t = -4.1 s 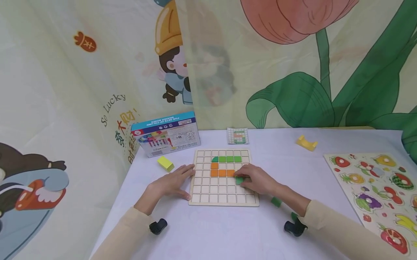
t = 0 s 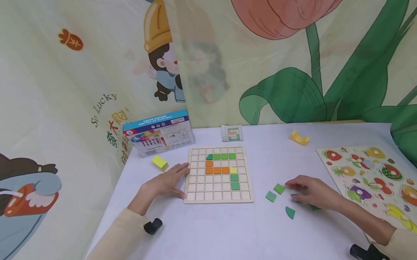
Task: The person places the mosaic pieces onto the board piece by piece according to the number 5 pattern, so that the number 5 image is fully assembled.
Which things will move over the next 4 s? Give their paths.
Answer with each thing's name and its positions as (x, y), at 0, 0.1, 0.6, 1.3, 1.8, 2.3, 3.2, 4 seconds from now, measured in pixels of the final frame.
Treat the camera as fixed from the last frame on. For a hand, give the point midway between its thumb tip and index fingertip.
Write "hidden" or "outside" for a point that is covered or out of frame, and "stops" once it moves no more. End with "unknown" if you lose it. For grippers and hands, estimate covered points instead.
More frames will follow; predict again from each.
dark green quarter-circle tile: (295, 196) (295, 196) (293, 191) (240, 192) (235, 195) stops
green square tile: (271, 196) (271, 196) (271, 196) (271, 196) (271, 196) (271, 196) (271, 196) (261, 190)
right hand: (287, 193) (289, 195) (288, 191) (237, 193) (231, 196) (234, 195) (276, 191) (257, 192)

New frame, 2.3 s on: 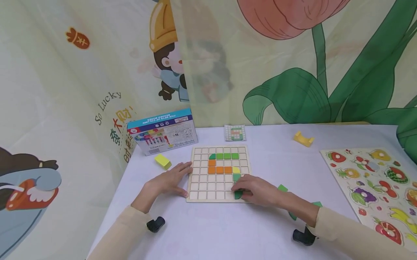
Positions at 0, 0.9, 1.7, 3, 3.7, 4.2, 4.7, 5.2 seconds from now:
green square tile: (274, 197) (274, 197) (264, 191) (229, 194) stops
green square tile: (317, 204) (317, 204) (317, 204) (317, 204) (317, 204) (318, 205) (302, 194) (243, 186)
right hand: (236, 195) (279, 192) (259, 192) (227, 194) (300, 196) (312, 208) (297, 195) (239, 187)

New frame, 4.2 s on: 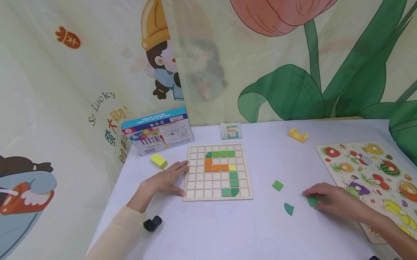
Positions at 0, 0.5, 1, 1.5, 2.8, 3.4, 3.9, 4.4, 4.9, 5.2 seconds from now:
green square tile: (313, 201) (297, 190) (239, 183) (217, 192) stops
dark green quarter-circle tile: (289, 209) (289, 209) (289, 209) (289, 209) (289, 209) (288, 205) (269, 192) (217, 190) (208, 192) (209, 192)
right hand: (307, 203) (293, 191) (235, 185) (211, 193) (274, 186) (283, 208) (264, 195) (213, 191) (202, 195) (202, 194)

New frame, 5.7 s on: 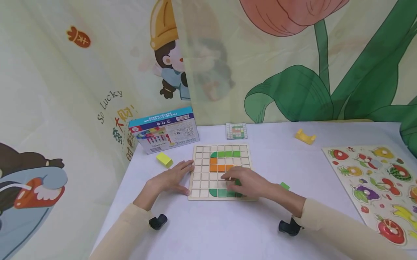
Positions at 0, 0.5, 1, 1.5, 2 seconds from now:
light green square tile: (284, 186) (284, 186) (284, 187) (266, 180) hidden
right hand: (224, 185) (279, 179) (282, 186) (264, 180) unknown

